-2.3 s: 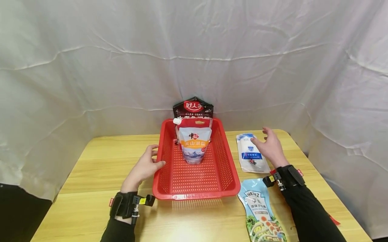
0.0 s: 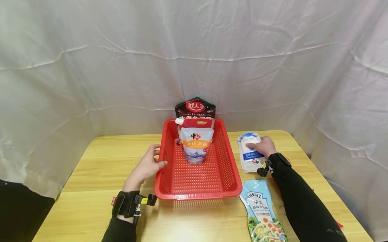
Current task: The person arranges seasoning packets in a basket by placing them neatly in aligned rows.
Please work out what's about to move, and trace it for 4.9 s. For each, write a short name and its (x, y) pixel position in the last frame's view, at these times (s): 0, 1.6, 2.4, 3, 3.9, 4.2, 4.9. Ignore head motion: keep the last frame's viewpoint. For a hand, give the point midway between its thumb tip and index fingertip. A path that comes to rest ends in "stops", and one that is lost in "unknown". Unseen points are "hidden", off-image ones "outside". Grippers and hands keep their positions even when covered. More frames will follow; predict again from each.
white and blue sea salt pouch: (252, 152) (241, 143) (216, 158) (204, 166) (196, 177) (193, 181) (192, 182)
right hand: (254, 142) (247, 129) (226, 141) (213, 148) (202, 156) (199, 159) (198, 160)

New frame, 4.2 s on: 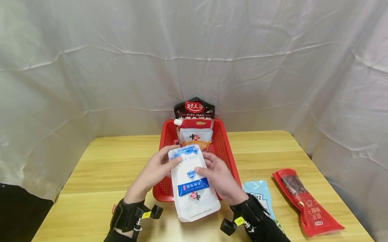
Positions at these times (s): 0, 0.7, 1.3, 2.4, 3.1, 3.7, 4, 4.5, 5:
white and blue sea salt pouch: (192, 182) (190, 184) (188, 171) (189, 166) (194, 176) (198, 173) (197, 163) (195, 154) (195, 157)
left hand: (182, 154) (181, 157) (173, 147) (169, 146) (175, 156) (176, 158) (172, 155) (168, 153) (172, 155)
right hand: (198, 160) (197, 161) (202, 156) (202, 156) (205, 161) (210, 153) (214, 151) (210, 151) (209, 153)

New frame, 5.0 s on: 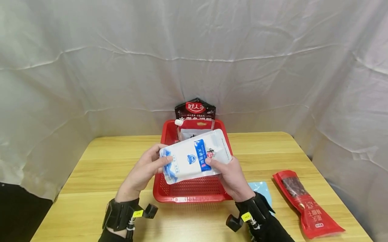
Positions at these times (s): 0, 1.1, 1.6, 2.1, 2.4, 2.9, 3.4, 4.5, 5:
white and blue sea salt pouch: (196, 157) (199, 169) (198, 163) (199, 161) (199, 160) (203, 160) (207, 149) (195, 156) (195, 158)
left hand: (173, 155) (188, 167) (186, 163) (187, 162) (187, 163) (180, 160) (164, 153) stops
right hand: (210, 153) (211, 159) (212, 155) (210, 155) (210, 155) (211, 153) (213, 143) (201, 147) (201, 150)

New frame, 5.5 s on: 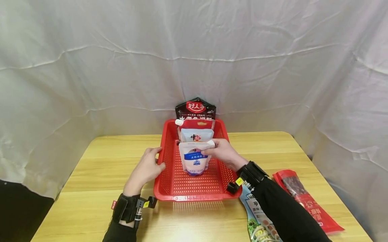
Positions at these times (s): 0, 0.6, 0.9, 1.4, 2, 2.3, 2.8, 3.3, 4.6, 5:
light blue Heinz salad dressing pouch: (257, 215) (257, 215) (257, 215) (257, 215) (257, 215) (257, 215) (269, 221) (266, 220) (272, 206) (273, 196)
right hand: (203, 148) (208, 145) (212, 143) (237, 142) (261, 168) (265, 181) (263, 191) (262, 194) (271, 181) (278, 171)

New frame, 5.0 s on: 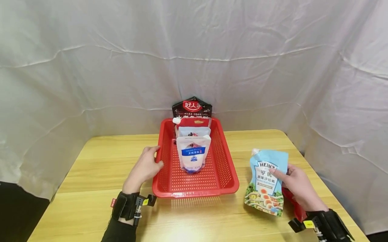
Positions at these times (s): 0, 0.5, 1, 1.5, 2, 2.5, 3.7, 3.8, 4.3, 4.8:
light blue Heinz salad dressing pouch: (266, 182) (268, 169) (248, 162) (220, 160) (207, 162) (204, 164) (200, 163) stops
left hand: (162, 154) (162, 153) (162, 154) (162, 154) (162, 154) (163, 152) (188, 159) (188, 160) (191, 163) (191, 162)
right hand: (272, 167) (274, 153) (254, 146) (228, 144) (216, 146) (213, 148) (211, 147) (211, 147) (209, 149) (213, 148)

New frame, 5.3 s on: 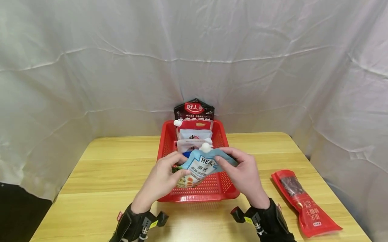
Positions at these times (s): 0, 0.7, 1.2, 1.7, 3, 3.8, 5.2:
left hand: (192, 169) (190, 169) (178, 159) (165, 155) stops
right hand: (217, 155) (210, 159) (205, 159) (201, 159) (193, 158) (199, 156) (278, 164)

